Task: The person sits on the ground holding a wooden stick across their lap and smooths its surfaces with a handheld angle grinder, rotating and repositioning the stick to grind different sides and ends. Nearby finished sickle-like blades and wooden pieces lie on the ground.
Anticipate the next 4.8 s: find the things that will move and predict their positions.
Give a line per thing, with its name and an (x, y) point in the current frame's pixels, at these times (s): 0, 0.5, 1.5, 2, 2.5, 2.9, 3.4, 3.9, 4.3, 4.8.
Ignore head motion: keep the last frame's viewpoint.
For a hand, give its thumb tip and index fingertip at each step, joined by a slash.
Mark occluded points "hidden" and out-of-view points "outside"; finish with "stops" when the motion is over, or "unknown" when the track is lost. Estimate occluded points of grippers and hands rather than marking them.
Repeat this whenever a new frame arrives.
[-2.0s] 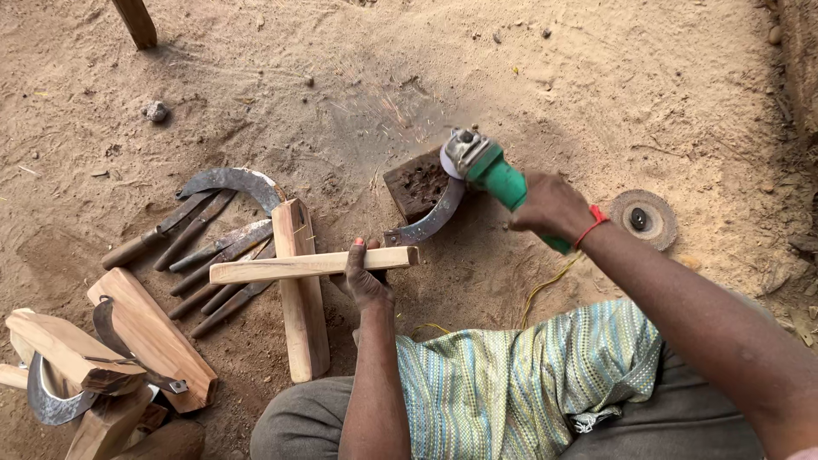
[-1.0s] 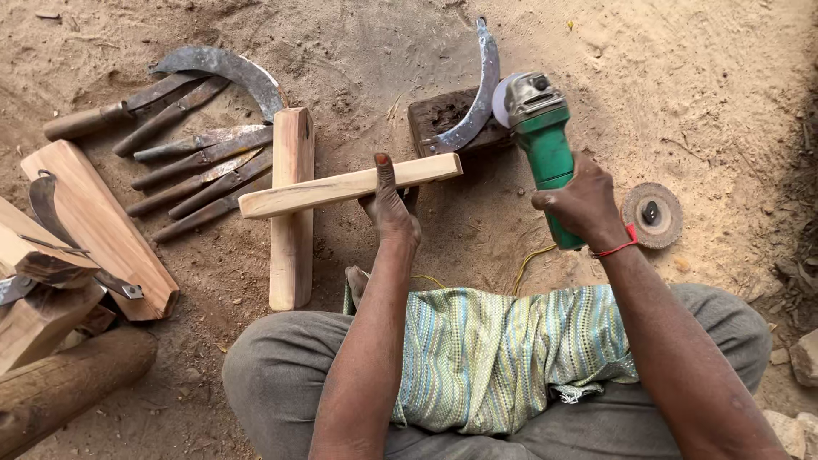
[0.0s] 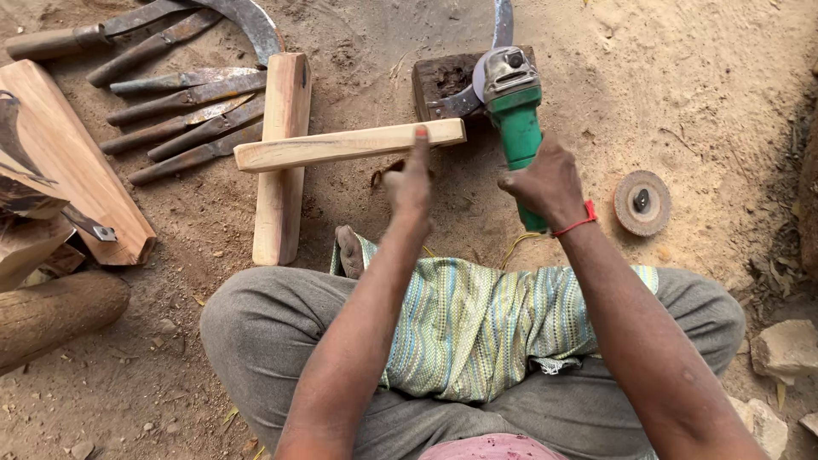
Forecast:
green angle grinder: (518, 128) (532, 122) (517, 127) (534, 120) (566, 120) (569, 106) (567, 111) (510, 99) (514, 70) (507, 115)
wooden stick with curved blade: (358, 143) (375, 152) stops
left hand: (423, 135)/(420, 171) (554, 134)/(545, 148) (565, 121)/(545, 145) (570, 146)/(555, 154) (574, 88)/(544, 131) (570, 60)/(545, 91) (566, 70)/(543, 111) (557, 86)/(542, 121) (557, 64)/(538, 101) (548, 112)/(537, 127)
right hand: (511, 183)/(537, 155) (529, 194)/(563, 101) (524, 200)/(544, 118) (520, 178)/(545, 110) (536, 155)/(551, 90) (549, 142)/(551, 83) (540, 150)/(552, 86) (535, 173)/(543, 87) (531, 149)/(558, 71) (528, 185)/(542, 107)

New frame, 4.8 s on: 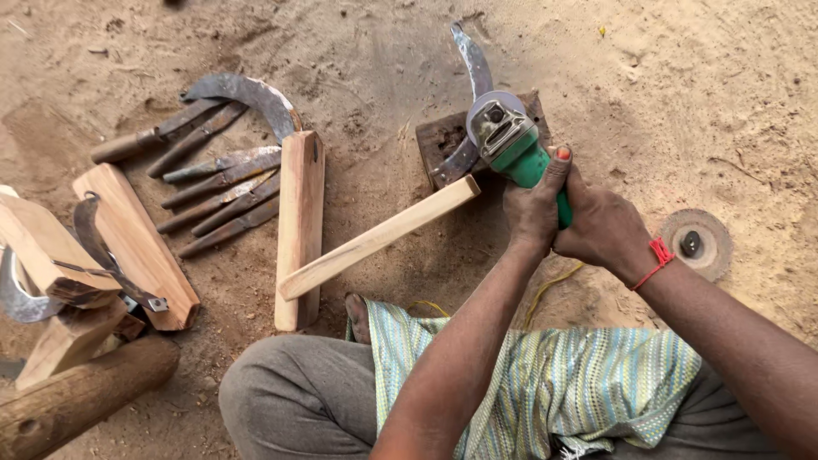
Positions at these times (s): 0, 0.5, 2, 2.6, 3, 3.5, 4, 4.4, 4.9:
green angle grinder: (524, 160) (536, 156) (574, 168) (480, 234) (542, 169) (543, 185) (524, 220) (531, 210) (521, 215)
wooden stick with curved blade: (387, 233) (387, 233) (222, 180) (237, 171) (244, 171) (258, 173) (288, 189) (311, 192) (324, 191)
left hand: (566, 155)/(560, 168) (577, 158)/(569, 175) (278, 166)/(245, 158) (307, 154)/(259, 160) (303, 153)/(268, 165) (300, 152)/(267, 165) (305, 150)/(271, 159) (307, 140)/(271, 157) (307, 137)/(273, 156)
right hand: (554, 230)/(561, 149) (558, 231)/(578, 160) (565, 239)/(578, 189) (494, 299)/(500, 214) (546, 229)/(558, 164) (546, 248)/(557, 184) (537, 285)/(543, 216) (537, 276)/(551, 223) (536, 277)/(542, 210)

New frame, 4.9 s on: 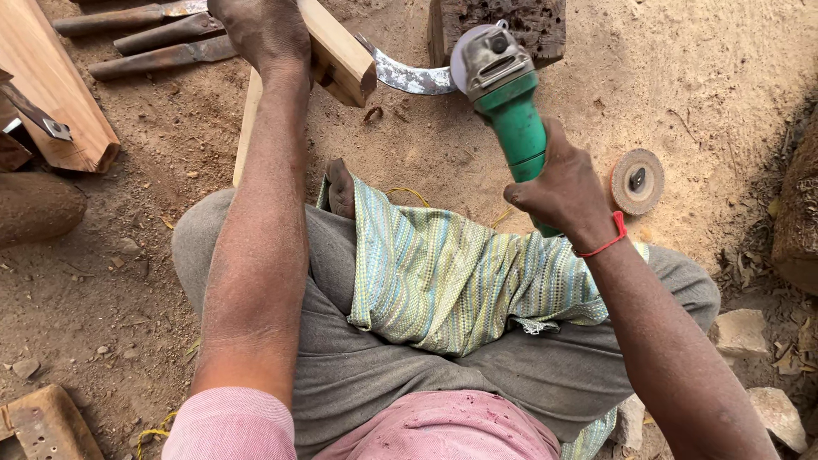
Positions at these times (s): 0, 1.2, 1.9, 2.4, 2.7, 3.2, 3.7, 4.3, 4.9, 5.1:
green angle grinder: (514, 121) (545, 101) (475, 140) (483, 140) (488, 138) (499, 126) (453, 143) (442, 159) (512, 103) (523, 76)
wooden stick with curved blade: (320, 32) (308, 25) hidden hidden outside outside outside outside outside outside
right hand: (514, 185)/(534, 121) (530, 168)/(553, 116) (479, 212)/(500, 157) (486, 210)/(510, 152) (478, 199)/(493, 159) (487, 182)/(514, 138) (447, 202)/(462, 159) (438, 216)/(451, 170) (503, 163)/(528, 123) (503, 142)/(528, 104)

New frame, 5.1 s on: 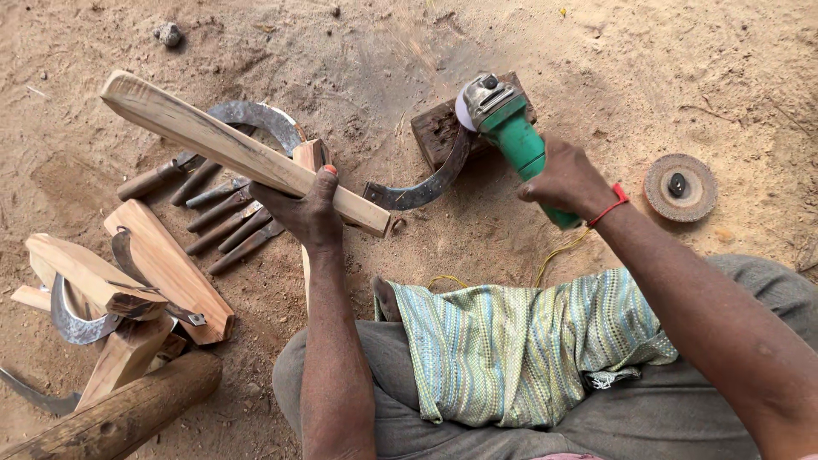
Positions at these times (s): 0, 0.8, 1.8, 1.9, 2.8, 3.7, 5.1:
green angle grinder: (516, 141) (505, 183) (497, 193) (512, 173) (528, 197) (535, 178) (513, 161)
wooden stick with curved blade: (253, 160) (253, 162) (264, 159) (262, 157) (534, 331) (541, 330) (284, 180)
left hand: (330, 171)/(266, 164) (332, 175)/(266, 167) (334, 171)/(270, 163) (335, 172)/(271, 163) (552, 328)/(555, 326) (550, 327)/(552, 319) (306, 168)/(268, 161)
right hand: (523, 201)/(533, 159) (517, 233)/(527, 196) (510, 245)/(523, 213) (524, 226)/(538, 191) (564, 241)/(543, 209) (559, 227)/(562, 192) (532, 210)/(532, 180)

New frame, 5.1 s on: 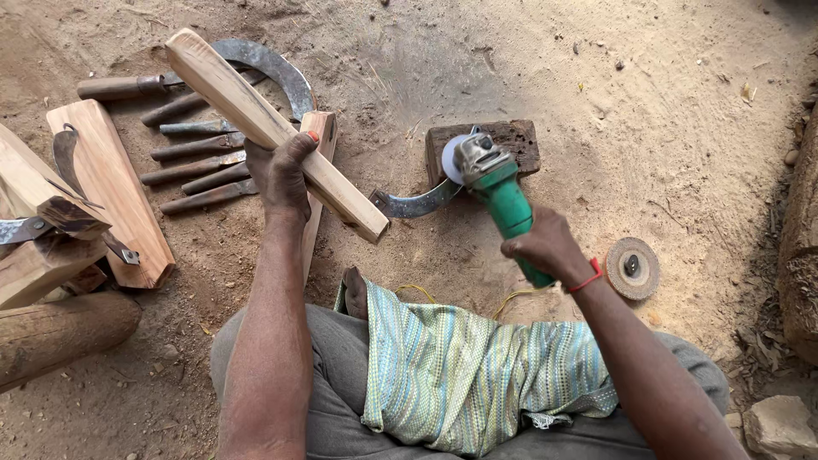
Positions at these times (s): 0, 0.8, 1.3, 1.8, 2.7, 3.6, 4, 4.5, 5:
green angle grinder: (502, 199) (513, 162) (513, 181) (512, 193) (487, 232) (524, 234) (508, 218) (516, 215) (498, 172)
wooden stick with curved blade: (280, 141) (284, 144) (287, 139) (292, 136) (303, 130) (483, 330) (483, 333) (340, 174) (277, 152)
left hand: (310, 137)/(268, 116) (312, 141)/(278, 123) (316, 138)/(274, 119) (325, 135)/(278, 117) (334, 134)/(282, 111) (491, 330)/(503, 320) (495, 335)/(502, 325) (417, 217)/(347, 169) (334, 163)/(260, 133)
right hand: (507, 249)/(514, 222) (519, 207)/(529, 185) (518, 232)/(528, 210) (513, 245)/(525, 227) (495, 281)/(503, 251) (541, 286)/(534, 260) (519, 266)/(523, 239) (516, 268)/(521, 244) (506, 220)/(512, 195)

